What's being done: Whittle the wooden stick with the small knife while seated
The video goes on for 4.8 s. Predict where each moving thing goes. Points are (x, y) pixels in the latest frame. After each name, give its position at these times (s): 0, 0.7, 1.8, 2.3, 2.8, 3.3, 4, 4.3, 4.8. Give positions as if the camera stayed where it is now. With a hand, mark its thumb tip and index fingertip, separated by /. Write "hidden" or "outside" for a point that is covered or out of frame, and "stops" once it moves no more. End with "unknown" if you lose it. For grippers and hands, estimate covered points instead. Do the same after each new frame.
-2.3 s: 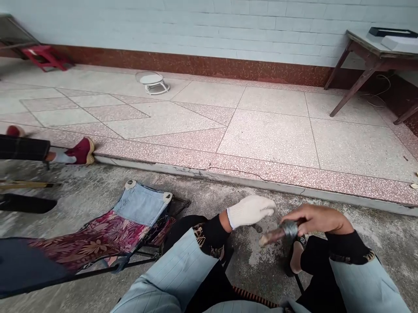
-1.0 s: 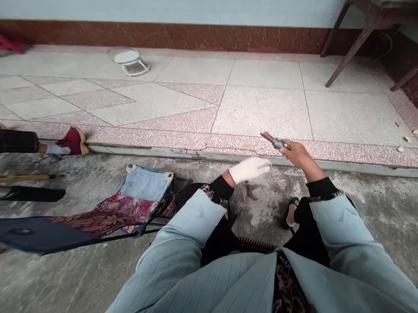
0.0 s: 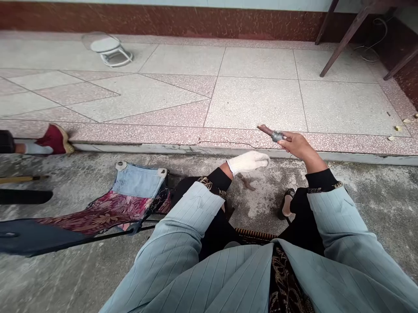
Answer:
wooden stick wrapped with grey cord: (283, 140) (278, 147) (278, 143) (271, 177) (280, 148) (272, 178) (283, 152) (288, 159) (280, 160)
short curved wooden piece: (246, 183) (245, 181) (246, 186) (247, 186) (247, 187) (247, 189) (248, 192) (251, 188) (248, 183)
left hand: (269, 163)/(268, 168) (265, 163)/(264, 167) (264, 171)/(263, 175) (257, 167)/(258, 170) (264, 173)/(262, 177) (259, 157)/(260, 161) (268, 171)/(266, 175) (265, 171)/(263, 172) (266, 160)/(267, 163)
right hand: (278, 142)/(275, 136) (272, 146)/(276, 153) (272, 143)/(275, 150) (270, 183)/(269, 183) (271, 148)/(276, 150) (273, 184)/(270, 184) (273, 156)/(279, 156) (272, 163)/(278, 161) (273, 162)/(270, 164)

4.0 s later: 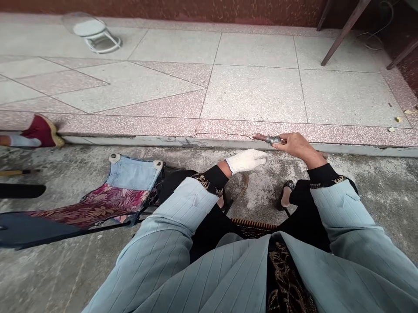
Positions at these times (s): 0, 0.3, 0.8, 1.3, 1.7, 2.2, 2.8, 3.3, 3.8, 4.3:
wooden stick wrapped with grey cord: (282, 142) (286, 149) (279, 149) (285, 147) (274, 161) (280, 138) (273, 167) (275, 139) (279, 152) (284, 150)
short curved wooden piece: (246, 183) (248, 179) (245, 174) (245, 176) (244, 177) (244, 178) (242, 180) (244, 183) (245, 177) (254, 174)
left hand: (266, 161)/(264, 165) (263, 161)/(261, 163) (264, 150)/(265, 153) (264, 162)/(262, 163) (261, 156)/(262, 159) (266, 164)/(265, 167) (258, 152)/(257, 153) (264, 163)/(262, 166) (261, 154)/(262, 157) (262, 163)/(259, 165)
right hand: (272, 145)/(278, 146) (271, 154)/(277, 152) (271, 151)/(268, 153) (271, 148)/(275, 146) (271, 165)/(265, 164) (273, 140)/(277, 140) (271, 172)/(271, 173) (269, 142)/(271, 143) (276, 155)/(267, 155) (271, 151)/(274, 150)

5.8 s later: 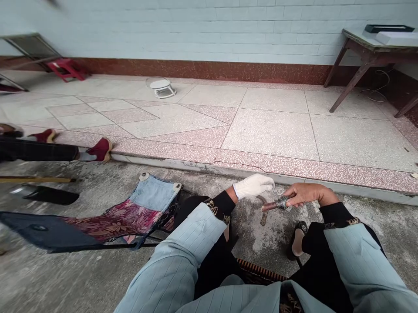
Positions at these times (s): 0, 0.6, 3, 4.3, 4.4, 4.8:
wooden stick wrapped with grey cord: (288, 200) (295, 188) hidden (293, 201) (301, 181) (298, 169)
left hand: (272, 187)/(272, 190) (275, 194)/(272, 197) (277, 199)/(275, 201) (281, 190)/(281, 193) (282, 185)/(282, 190) (284, 192)/(284, 196)
right hand: (286, 206)/(284, 207) (282, 192)/(283, 189) unknown

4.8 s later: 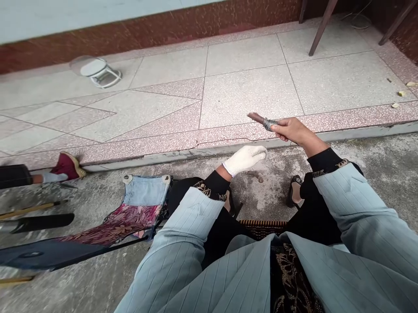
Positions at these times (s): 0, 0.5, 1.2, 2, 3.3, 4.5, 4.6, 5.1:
wooden stick wrapped with grey cord: (276, 128) (273, 160) (280, 163) (281, 143) (274, 157) (271, 139) (276, 145) (272, 143)
short curved wooden piece: (255, 176) hidden hidden hidden (251, 185) (249, 182) (249, 184) (242, 181)
left hand: (265, 154)/(266, 158) (260, 154)/(262, 156) (262, 161)/(261, 164) (262, 160)/(260, 163) (258, 154)/(260, 157) (262, 162)/(262, 165) (262, 164)/(261, 168) (260, 158)/(261, 163)
right hand: (268, 128)/(273, 134) (275, 165)/(269, 163) (274, 169)/(274, 166) (270, 149)/(275, 144) (274, 162)/(268, 163) (264, 142)/(268, 140) (266, 151)/(270, 146) (268, 142)/(269, 148)

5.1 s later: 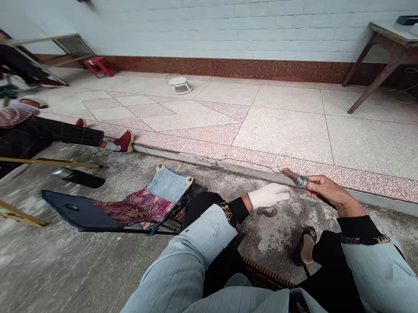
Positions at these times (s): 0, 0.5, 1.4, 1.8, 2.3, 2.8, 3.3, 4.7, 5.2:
wooden stick wrapped with grey cord: (308, 186) (304, 205) (297, 178) (309, 183) (298, 201) (304, 173) (317, 186) (316, 189) (319, 168)
short curved wooden piece: (266, 213) (263, 216) (257, 216) (265, 211) (269, 212) (266, 210) (270, 210) (271, 210) (266, 209)
left hand: (291, 196)/(289, 201) (286, 198)/(284, 198) (285, 197)/(283, 199) (288, 190)/(288, 193) (285, 188)/(283, 191) (288, 188)/(285, 192) (291, 184)/(292, 188) (292, 196)/(289, 200) (294, 189)/(296, 195)
right hand: (306, 184)/(302, 189) (297, 209)/(298, 207) (292, 180)/(295, 182) (303, 184)/(298, 186) (298, 206)/(292, 201) (296, 174)/(298, 176) (310, 188)/(304, 188) (301, 193)/(303, 189) (319, 165)/(311, 170)

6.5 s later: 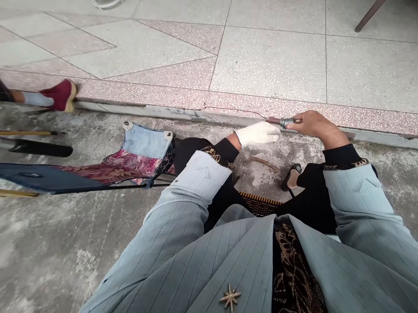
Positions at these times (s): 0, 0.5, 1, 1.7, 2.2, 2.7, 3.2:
wooden stick wrapped with grey cord: (300, 125) (306, 110) (292, 142) (301, 128) (304, 109) (301, 127) (305, 106)
short curved wooden piece: (264, 162) (259, 157) (255, 151) (253, 153) (261, 152) (259, 154) (255, 160)
left hand: (278, 138)/(275, 143) (287, 127)/(282, 134) (279, 135)/(276, 139) (275, 135)/(272, 140) (282, 131)/(281, 137) (278, 137)/(274, 142) (281, 131)/(280, 137)
right hand: (286, 129)/(291, 127) (308, 103)/(306, 113) (290, 149)/(287, 146) (286, 133)/(289, 129) (302, 102)/(303, 114) (286, 130)/(290, 127) (305, 97)/(301, 109)

